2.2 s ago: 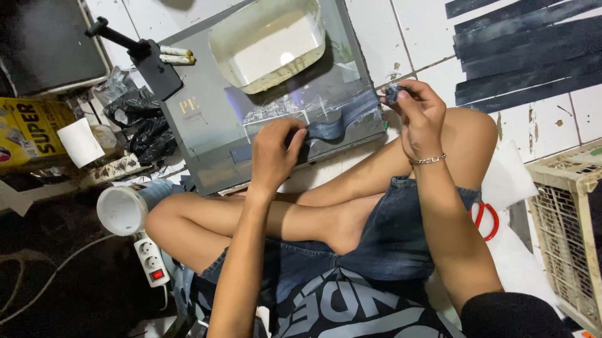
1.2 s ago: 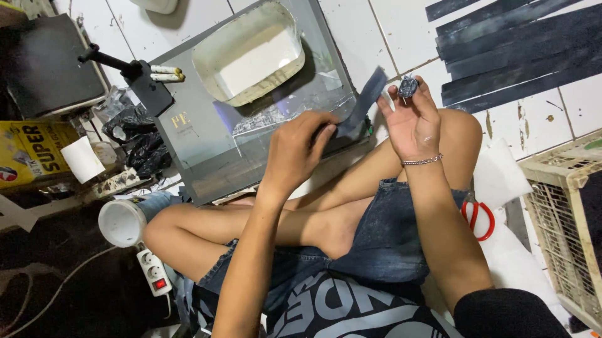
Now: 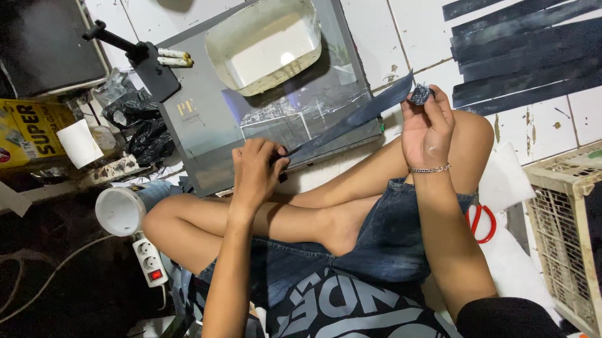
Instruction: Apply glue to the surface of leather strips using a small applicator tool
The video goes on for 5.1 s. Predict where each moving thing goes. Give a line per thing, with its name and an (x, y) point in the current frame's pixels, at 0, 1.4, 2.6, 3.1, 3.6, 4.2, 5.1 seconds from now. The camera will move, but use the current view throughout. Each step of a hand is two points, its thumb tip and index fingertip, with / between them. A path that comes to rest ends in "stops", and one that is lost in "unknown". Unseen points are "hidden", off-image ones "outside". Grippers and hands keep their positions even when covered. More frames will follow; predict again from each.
dark blue leather strip: (331, 134) (314, 130) (303, 135) (301, 135) (295, 137) stops
small dark glue applicator: (420, 94) (431, 86) (280, 56) (277, 52) (282, 63) (324, 121) (333, 130)
left hand: (289, 162)/(283, 154) (282, 146)/(280, 137) (275, 147)/(269, 137) (274, 147)/(268, 138) (272, 147)/(266, 140) (271, 151)/(264, 144) (269, 150)/(264, 148)
right hand: (431, 95)/(430, 87) (435, 85)/(443, 78) (286, 52)/(284, 55) (281, 47)/(281, 47) (287, 56)/(286, 56) (327, 124)/(327, 113) (339, 133)/(329, 127)

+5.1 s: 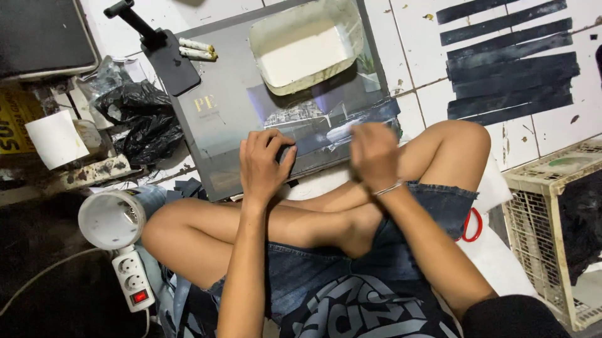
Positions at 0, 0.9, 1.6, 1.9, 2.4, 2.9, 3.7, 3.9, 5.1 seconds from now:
small dark glue applicator: (356, 131) (398, 109) (337, 129) (378, 108) (390, 122) (391, 121) (392, 119) (405, 114) (344, 122)
right hand: (359, 135)/(353, 128) (394, 113)/(390, 110) (344, 126)/(340, 126) (379, 112)/(374, 111) (393, 124)/(385, 122) (370, 128)/(361, 127) (390, 118)/(388, 116) (402, 114)/(401, 110) (343, 126)/(336, 124)

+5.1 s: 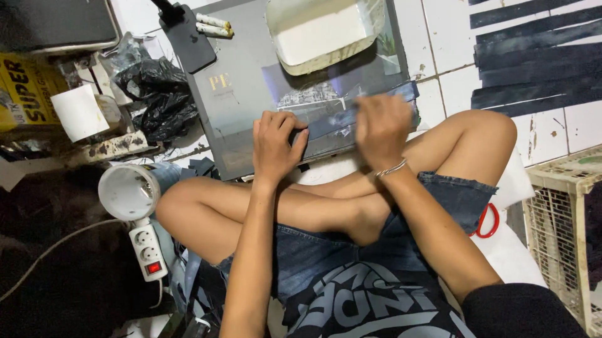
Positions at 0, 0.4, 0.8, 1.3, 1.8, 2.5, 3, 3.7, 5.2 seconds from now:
dark blue leather strip: (337, 122) (335, 123) (339, 121) (339, 121) (339, 120) (333, 121) (338, 120) (341, 119) (335, 162)
small dark glue applicator: (358, 103) (382, 96) (420, 90) (423, 83) (428, 89) (341, 114) (368, 103) (428, 90) (369, 210)
left hand: (307, 132)/(303, 129) (307, 131)/(304, 129) (309, 130)/(307, 128) (309, 130)/(309, 128) (309, 129)/(307, 127) (305, 131)/(302, 128) (305, 131)/(302, 129) (310, 130)/(309, 128) (312, 140)/(316, 167)
right hand: (357, 107)/(350, 105) (392, 95)/(389, 90) (420, 89)/(419, 84) (423, 83)/(422, 78) (425, 92)/(425, 85) (343, 113)/(341, 111) (366, 109)/(361, 106) (429, 92)/(431, 85) (379, 208)/(370, 204)

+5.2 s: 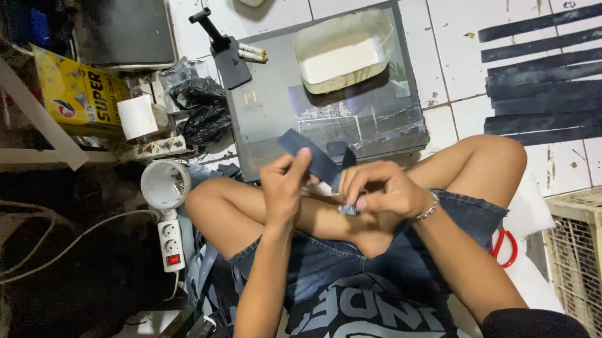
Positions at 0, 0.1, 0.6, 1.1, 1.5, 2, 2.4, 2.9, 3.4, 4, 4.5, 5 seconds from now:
dark blue leather strip: (329, 173) (325, 174) (322, 164) (326, 149) (324, 144) (326, 147) (326, 145) (327, 141) (336, 136) stops
small dark glue applicator: (348, 209) (350, 215) (405, 172) (408, 143) (396, 132) (411, 135) (399, 139) (406, 138) (421, 87) (326, 65) (325, 60) (368, 95)
left hand: (307, 148)/(309, 173) (284, 147)/(289, 169) (252, 151)/(262, 164) (258, 155)/(265, 162) (261, 151)/(269, 165) (264, 151)/(272, 165) (263, 145)/(273, 160) (257, 153)/(275, 169) (343, 140)/(336, 123) (339, 137)/(334, 124) stops
right hand: (356, 207)/(350, 205) (356, 213)/(351, 211) (413, 168)/(406, 168) (417, 140)/(412, 138) (400, 129)/(398, 127) (417, 133)/(416, 129) (403, 136)/(401, 134) (413, 134)/(410, 132) (426, 89)/(429, 83) (334, 62)/(330, 63) (328, 55)/(325, 57) (377, 93)/(371, 90)

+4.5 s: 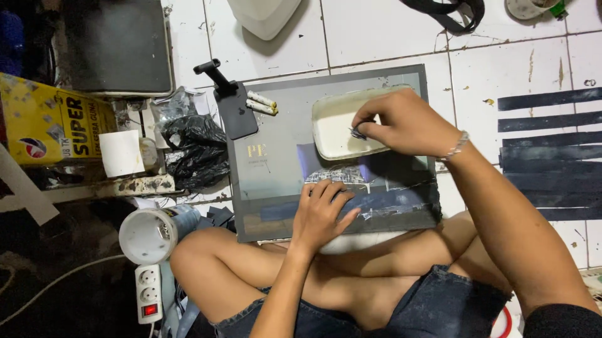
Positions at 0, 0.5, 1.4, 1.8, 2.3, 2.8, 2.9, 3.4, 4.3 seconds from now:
small dark glue applicator: (358, 132) (401, 177) (439, 198) (435, 188) (451, 185) (394, 190) (423, 185) (380, 193) (457, 191)
right hand: (364, 129)/(358, 128) (413, 179)/(405, 171) (437, 202)/(436, 197) (433, 194)/(431, 191) (442, 189)/(441, 185) (403, 192)/(398, 187) (418, 187)/(416, 183) (392, 194)/(387, 191) (448, 194)/(448, 192)

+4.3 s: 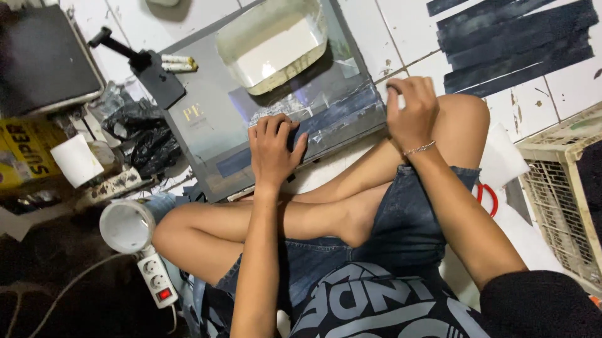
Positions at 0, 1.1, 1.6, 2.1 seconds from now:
small dark glue applicator: (391, 87) (344, 75) (330, 79) (328, 80)
left hand: (306, 135)/(296, 128) (303, 137)/(294, 124) (300, 138)/(287, 118) (296, 138)/(287, 124)
right hand: (385, 93)/(382, 90) (349, 80)/(346, 69) (340, 77)/(331, 65) (401, 84)/(395, 76)

